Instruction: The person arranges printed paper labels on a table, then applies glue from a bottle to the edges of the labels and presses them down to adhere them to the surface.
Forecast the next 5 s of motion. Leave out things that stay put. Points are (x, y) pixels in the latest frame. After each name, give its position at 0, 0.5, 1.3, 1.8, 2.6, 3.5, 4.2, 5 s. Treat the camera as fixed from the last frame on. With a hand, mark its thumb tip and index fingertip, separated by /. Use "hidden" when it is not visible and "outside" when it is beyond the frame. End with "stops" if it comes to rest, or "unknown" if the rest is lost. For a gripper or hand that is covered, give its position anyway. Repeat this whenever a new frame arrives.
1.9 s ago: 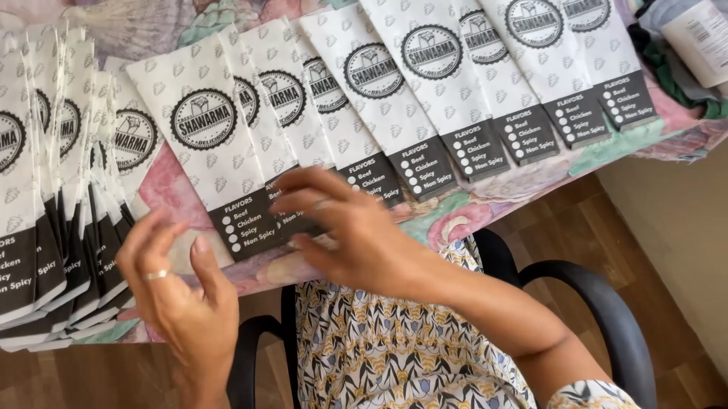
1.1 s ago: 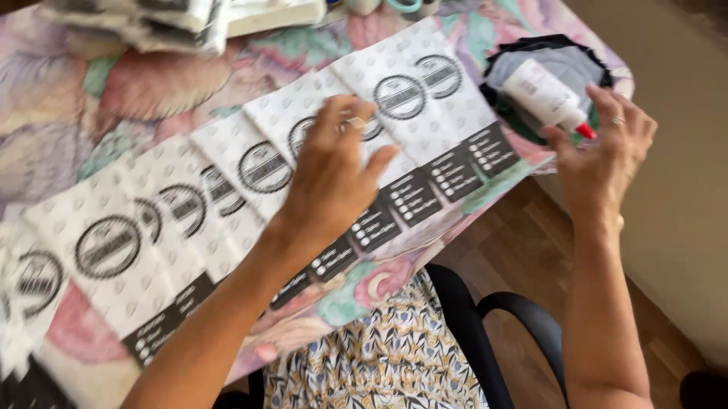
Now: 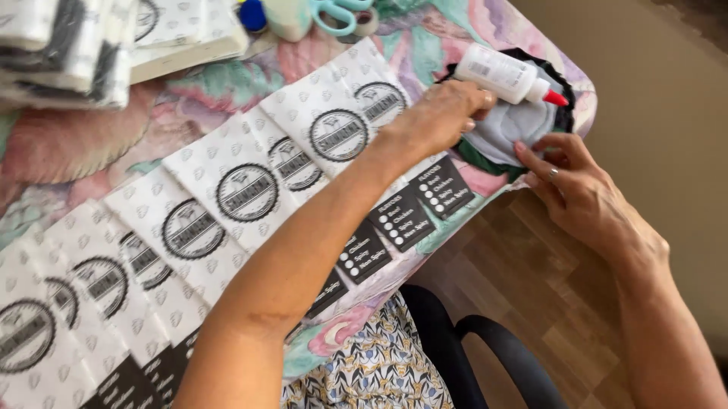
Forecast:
bunch of printed shawarma wrappers: (245, 214) (245, 214) (234, 227) (229, 227) (225, 214) (215, 242) (148, 253) (175, 246)
white glue bottle with red cap: (506, 76) (506, 79) (454, 90) stops
round gray and green cloth pad: (510, 119) (516, 112) (473, 128) stops
left hand: (472, 121)/(480, 128) (485, 120)/(479, 138) (85, 337)/(9, 323) (105, 288)/(31, 293) (132, 308)/(30, 273) (106, 309)/(45, 295) (63, 341)/(49, 336) (107, 319)/(91, 343)
right hand: (530, 181)/(514, 146) (524, 156)/(529, 150) (330, 236)/(333, 168) (268, 217)/(308, 180) (223, 227)/(232, 131) (189, 280)/(219, 215) (89, 351)/outside (171, 281)/(131, 266)

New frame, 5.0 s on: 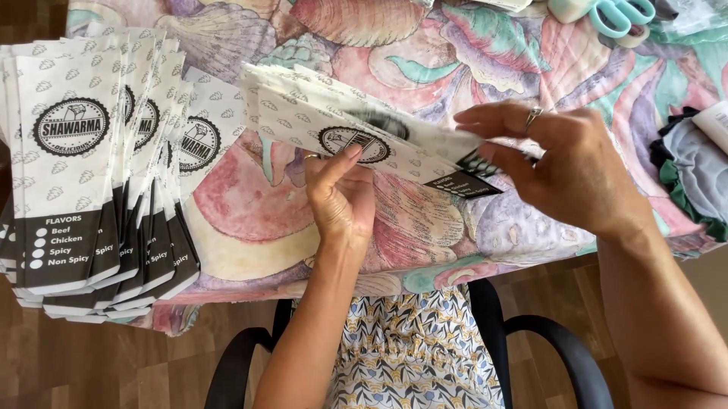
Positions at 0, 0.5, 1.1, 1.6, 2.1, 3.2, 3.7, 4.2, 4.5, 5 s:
bunch of printed shawarma wrappers: (375, 136) (380, 154) (379, 167) (377, 171) (379, 179) (369, 189) (368, 184) (369, 186) stops
left hand: (353, 158)/(329, 170) (388, 169)/(362, 125) (302, 201)/(231, 143) (302, 212)/(254, 168) (327, 208)/(264, 136) (324, 205)/(263, 141) (324, 202)/(267, 139) (322, 202)/(268, 138) (323, 200)/(267, 138) (308, 202)/(260, 143)
right hand: (479, 146)/(464, 119) (457, 198)/(505, 141) (534, 159)/(543, 148) (527, 153)/(526, 144) (578, 170)/(520, 108) (483, 192)/(494, 153) (492, 166)/(493, 148) (501, 194)/(504, 183) (505, 196)/(504, 192) (512, 190)/(517, 183)

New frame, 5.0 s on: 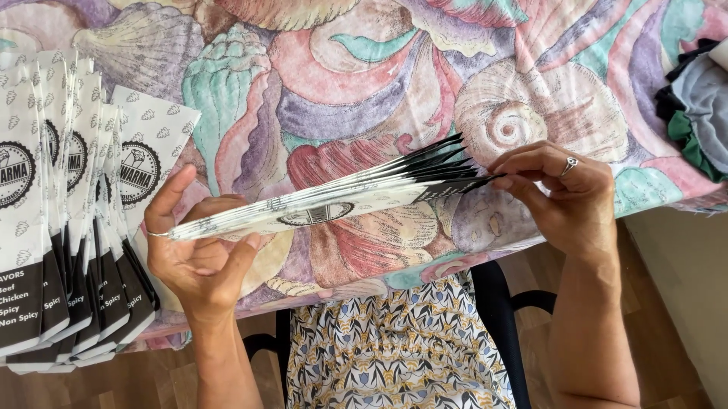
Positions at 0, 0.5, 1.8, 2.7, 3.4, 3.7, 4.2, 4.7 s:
bunch of printed shawarma wrappers: (330, 202) (328, 209) (324, 213) outside hidden outside outside outside
left hand: (259, 231)/(188, 177) (275, 237)/(198, 173) (282, 239)/(231, 185) outside/(363, 364) outside outside (267, 382)/(275, 362) (266, 383)/(267, 374)
right hand: (494, 183)/(499, 174) (478, 178)/(483, 166) (440, 210)/(453, 147) (521, 375)/(540, 310) (494, 349)/(484, 331) outside (310, 379)/(299, 343) (327, 362)/(301, 339)

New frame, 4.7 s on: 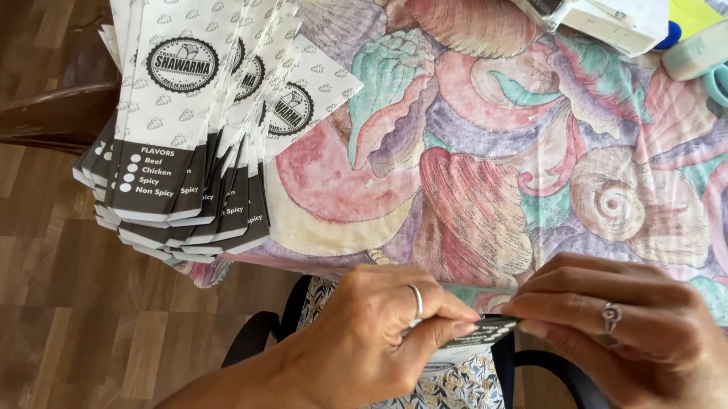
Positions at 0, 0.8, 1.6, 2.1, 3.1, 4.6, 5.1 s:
bunch of printed shawarma wrappers: (472, 336) (421, 240) (451, 16) (477, 30) (491, 46) stops
printed shawarma wrapper: (177, 95) (177, 95) (177, 95) (177, 95) (441, 158) (546, 174) (548, 179)
printed shawarma wrapper: hidden hidden hidden hidden (340, 141) (376, 153) (376, 153)
left hand: (475, 325)/(475, 318) (328, 245)/(346, 225) (240, 165)/(236, 133) (227, 183)/(220, 150) (417, 246)/(422, 185) (534, 286)/(532, 281) (527, 281)/(539, 270)
right hand: (526, 327)/(499, 302) (565, 247)/(564, 228) (492, 43)/(508, 43) (503, 44)/(527, 67) (442, 216)/(442, 196) (555, 289)/(562, 289) (588, 282)/(574, 277)

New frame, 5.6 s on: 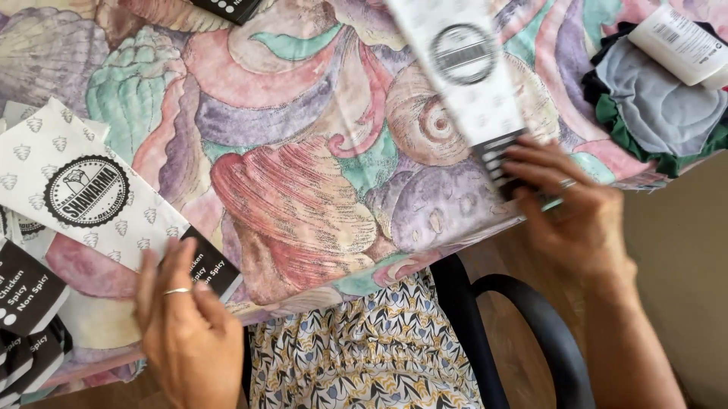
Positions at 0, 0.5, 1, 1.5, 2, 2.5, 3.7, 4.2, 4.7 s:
round gray and green cloth pad: (657, 100) (657, 100) (657, 100) (657, 100) (657, 100) (657, 100) (674, 96) hidden hidden
printed shawarma wrapper: (473, 82) (534, 66) (534, 66) (534, 66) (549, 50) (560, 61) (553, 60) stops
printed shawarma wrapper: (111, 207) (306, 132) (310, 137) (310, 139) (391, 106) (499, 67) stops
printed shawarma wrapper: hidden hidden hidden hidden hidden hidden hidden outside (151, 173)
left hand: (198, 285)/(186, 242) (351, 246)/(345, 228) (361, 271)/(351, 256) (339, 255)/(343, 243) (420, 225)/(422, 197) (524, 184)/(530, 151) (628, 75)/(651, 64) (316, 115)/(341, 87) (197, 223)/(129, 180)
right hand: (520, 186)/(504, 170) (443, 220)/(440, 214) (370, 266)/(371, 253) (368, 250)/(372, 245) (569, 154)/(563, 146) (578, 157)/(584, 144) (649, 127)/(659, 105) unknown

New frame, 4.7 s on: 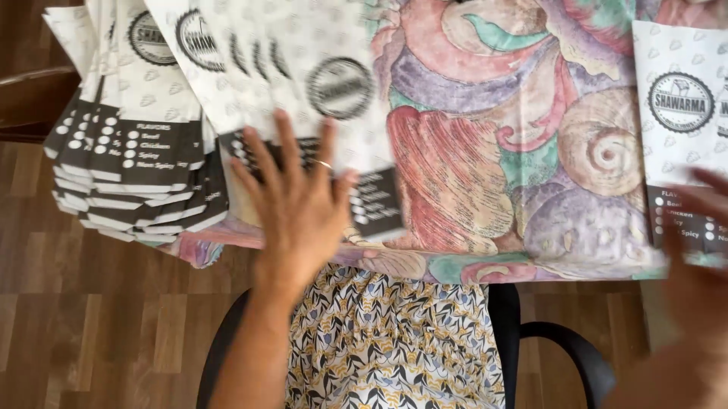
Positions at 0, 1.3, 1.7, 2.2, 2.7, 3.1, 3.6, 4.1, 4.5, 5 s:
printed shawarma wrapper: (346, 111) (536, 124) (536, 125) (562, 118) (618, 125) stops
printed shawarma wrapper: (290, 97) (377, 98) (377, 98) (377, 98) (377, 98) (377, 98) (379, 94) (497, 121) (502, 122) (504, 124)
small bunch of printed shawarma wrappers: (239, 85) (382, 78) stops
left hand: (357, 169)/(324, 110) (516, 251)/(515, 237) (508, 235)/(517, 220) (551, 237)/(570, 212) (615, 242)/(633, 215) (619, 242)/(636, 215) (431, 187)/(465, 141) (505, 207)/(525, 171) (496, 250)/(497, 231) (501, 234)/(500, 220)
right hand: (610, 214)/(616, 182) (550, 245)/(551, 239) (553, 234)/(557, 233) (686, 234)/(697, 220) (690, 243)/(708, 225) (685, 244)/(708, 225) (703, 244)/(727, 229) (519, 253)/(526, 224) (513, 249)/(520, 231) (519, 233)/(527, 235)

